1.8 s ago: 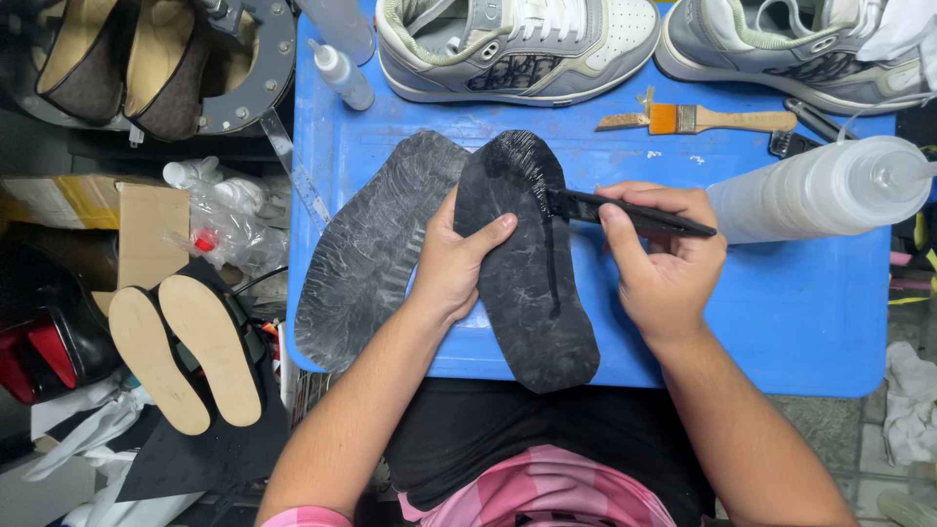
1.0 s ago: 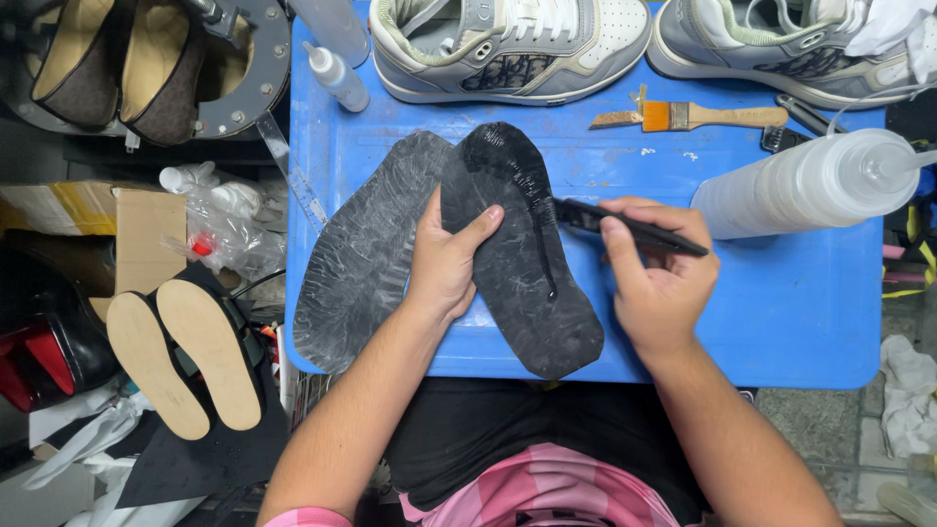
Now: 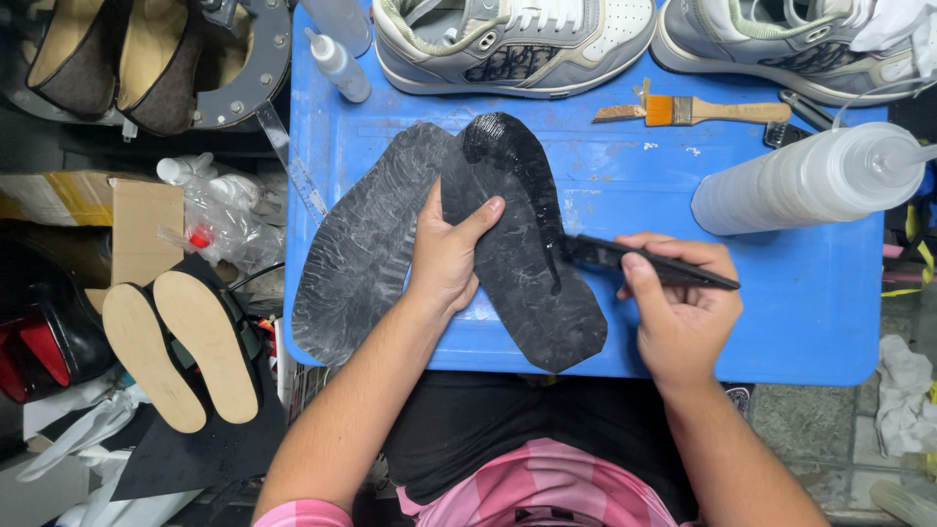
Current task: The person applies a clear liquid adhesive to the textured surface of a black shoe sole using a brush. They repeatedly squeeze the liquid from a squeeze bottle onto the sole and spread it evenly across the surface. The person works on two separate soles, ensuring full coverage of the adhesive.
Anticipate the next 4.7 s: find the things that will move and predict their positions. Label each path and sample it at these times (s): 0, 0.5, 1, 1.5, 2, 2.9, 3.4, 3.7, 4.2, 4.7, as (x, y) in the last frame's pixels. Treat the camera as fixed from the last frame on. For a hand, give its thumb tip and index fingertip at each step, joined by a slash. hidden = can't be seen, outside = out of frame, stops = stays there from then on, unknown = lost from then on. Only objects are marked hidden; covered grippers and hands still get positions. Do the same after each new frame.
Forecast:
black shoe sole with glossy coating: (521, 243) (522, 241) (520, 240) (519, 235) (538, 267) (567, 275) (567, 274) (563, 273) stops
black glue brush: (650, 265) (633, 273) (668, 282) (653, 299) (649, 299) (617, 325) (592, 325) (582, 317) (552, 316) (527, 326)
left hand: (501, 202)/(489, 171) (501, 201)/(487, 169) (498, 201)/(484, 167) (491, 195)/(474, 165) (508, 271)/(461, 218) (514, 313)/(497, 284) (508, 316)/(512, 298) (494, 311)/(499, 295) (477, 306)/(484, 288) (461, 284)/(450, 280)
right hand: (633, 261)/(660, 247) (618, 275)/(637, 260) (651, 277)/(676, 265) (637, 295)/(660, 283) (633, 294)/(642, 280) (606, 324)/(610, 303) (586, 327)/(583, 301) (588, 324)/(572, 290) (552, 323)/(544, 293) (531, 337)/(513, 312)

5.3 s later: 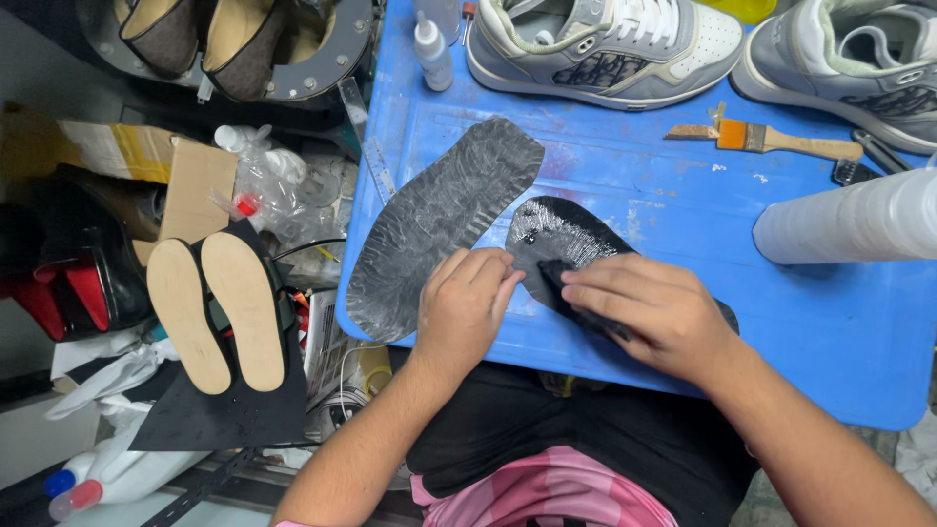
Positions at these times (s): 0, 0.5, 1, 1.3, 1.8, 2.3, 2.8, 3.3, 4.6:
black shoe sole with glossy coating: (615, 278) (612, 289) (629, 291) (633, 299) (635, 300) (633, 295) (627, 294) stops
black glue brush: (586, 305) (602, 285) (741, 387) (706, 377) (722, 362) (700, 370) (677, 352) (682, 364) (643, 336)
left hand: (520, 279)/(507, 266) (517, 280)/(504, 271) (556, 331)/(597, 245) (559, 337)/(664, 226) (558, 335)/(659, 222) (559, 335)/(660, 220) (529, 323)/(618, 195) (529, 324)/(613, 188) (532, 320)/(604, 175)
right hand: (580, 311)/(570, 287) (613, 293)/(577, 272) (730, 376)/(741, 357) (719, 396)/(701, 352) (711, 369)/(717, 337) (688, 376)/(692, 344) (682, 363)/(672, 324) (671, 367)/(676, 337) (649, 346)/(640, 307)

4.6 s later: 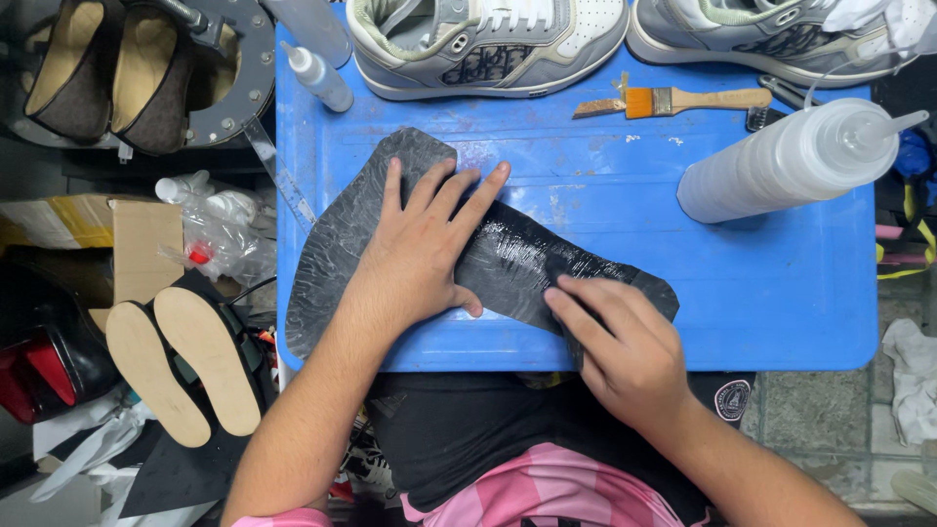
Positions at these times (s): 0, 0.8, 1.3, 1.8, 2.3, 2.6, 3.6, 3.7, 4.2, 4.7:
black shoe sole with glossy coating: (550, 272) (568, 288) (573, 266) (591, 278) (567, 274) (561, 278) (555, 271) stops
black glue brush: (567, 315) (671, 343) (924, 332) (739, 308) (743, 264) (844, 234) (774, 213) (773, 213) hidden hidden
large translucent squeeze bottle: (785, 164) (785, 164) (785, 164) (785, 164) (789, 183) (835, 163) (739, 166) (738, 166) (798, 185) (788, 250)
left hand: (473, 318)/(502, 165) (497, 334)/(570, 199) (521, 317)/(568, 190) (559, 362)/(561, 213) (590, 361)/(547, 220) (582, 340)/(538, 230) (580, 329)/(535, 225) stops
right hand: (577, 323)/(555, 288) (663, 351)/(665, 328) outside (868, 221)/(732, 206) (873, 155)/(778, 138) (804, 204)/(800, 178) (688, 217)/(722, 152) (687, 214)/(721, 153) (741, 226)/(785, 175) (727, 293)/(782, 217)

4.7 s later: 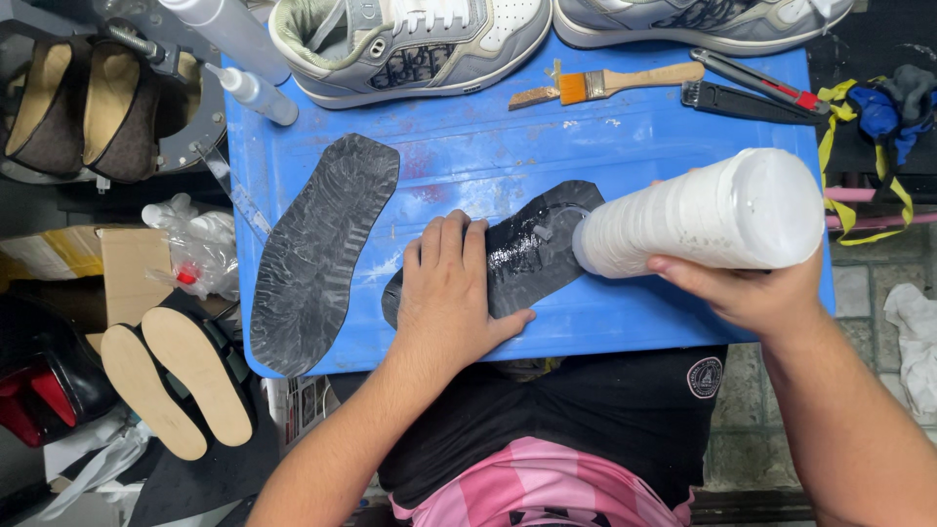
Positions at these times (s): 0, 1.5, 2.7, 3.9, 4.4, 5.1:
black shoe sole with glossy coating: (499, 258) (504, 263) (514, 242) (526, 231) (529, 232) (539, 238)
black glue brush: hidden (718, 226) (691, 272) (697, 267) (670, 288) (745, 212)
large translucent squeeze bottle: (700, 218) (750, 114) (780, 123) stops
left hand: (527, 319)/(476, 221) (524, 316)/(496, 223) (494, 325)/(545, 343) (493, 256)/(571, 216) (488, 255)/(574, 216) (491, 258)/(576, 223)
right hand: (655, 268)/(699, 185) (805, 128)/(703, 121) (645, 238)/(624, 239) (672, 258)/(687, 235) (647, 284)/(656, 258) (709, 213)/(734, 198)

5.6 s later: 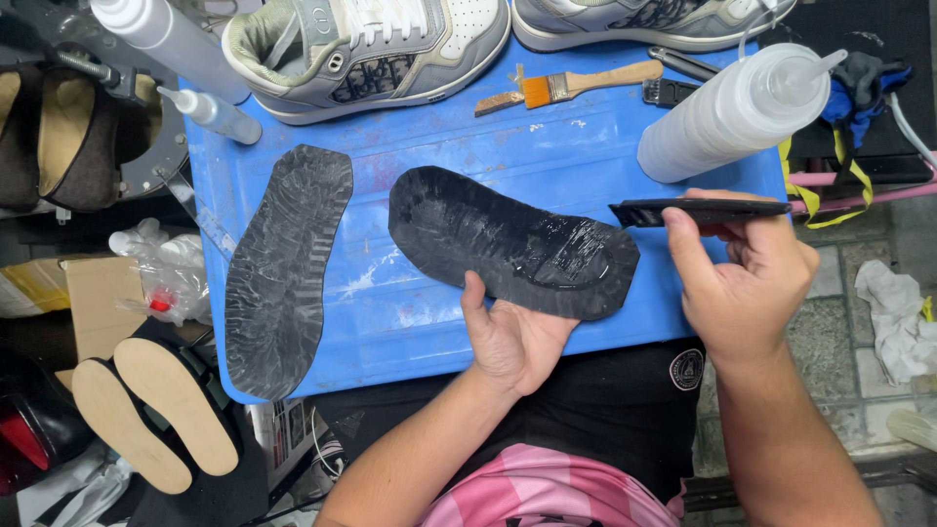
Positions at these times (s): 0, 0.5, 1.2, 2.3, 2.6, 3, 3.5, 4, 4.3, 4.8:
black glue brush: (700, 211) (700, 227) (715, 221) (708, 267) (729, 285) (729, 293) (709, 292) (753, 280) (743, 271) (766, 273)
left hand: (462, 272)/(556, 230) (464, 269)/(550, 229) (467, 272)/(549, 230) (476, 278)/(556, 234) (483, 277)/(561, 230) (484, 280)/(565, 233) (489, 278)/(566, 229) stops
right hand: (673, 214)/(698, 198) (674, 231)/(700, 210) (679, 223)/(702, 208) (688, 260)/(710, 274) (712, 273)/(734, 290) (716, 282)/(730, 298) (692, 282)/(701, 290) (735, 268)/(744, 281) (728, 260)/(739, 273) (746, 258)/(759, 274)

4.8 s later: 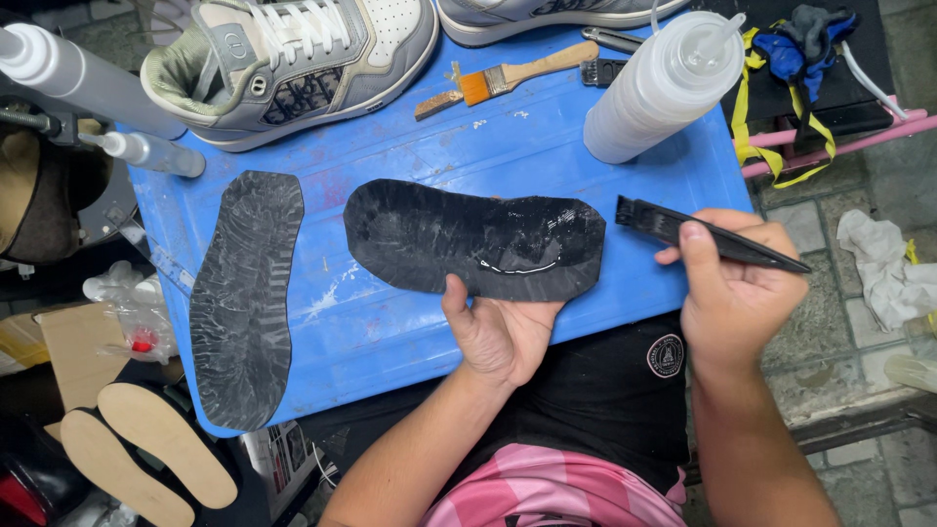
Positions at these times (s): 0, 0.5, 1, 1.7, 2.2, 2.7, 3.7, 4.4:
black shoe sole with glossy coating: (474, 243) (481, 236) (517, 252) (460, 299) (441, 285) stops
black glue brush: (712, 239) (619, 311) (666, 291) (594, 250) (563, 171) (498, 161) (517, 107) (523, 193)
left hand: (445, 281)/(519, 221) (457, 273)/(524, 216) (529, 484)/(539, 404) (440, 174)/(509, 226) (336, 200)/(454, 193) (316, 204)/(439, 182) (318, 208)/(438, 186) (325, 202)/(444, 195)
right hand: (691, 226)/(705, 240) (608, 283)/(588, 279) (646, 265)/(644, 279) (569, 241)/(565, 251) (543, 170)/(523, 158) (483, 186)/(483, 161) (490, 132)/(499, 112) (501, 213)/(508, 196)

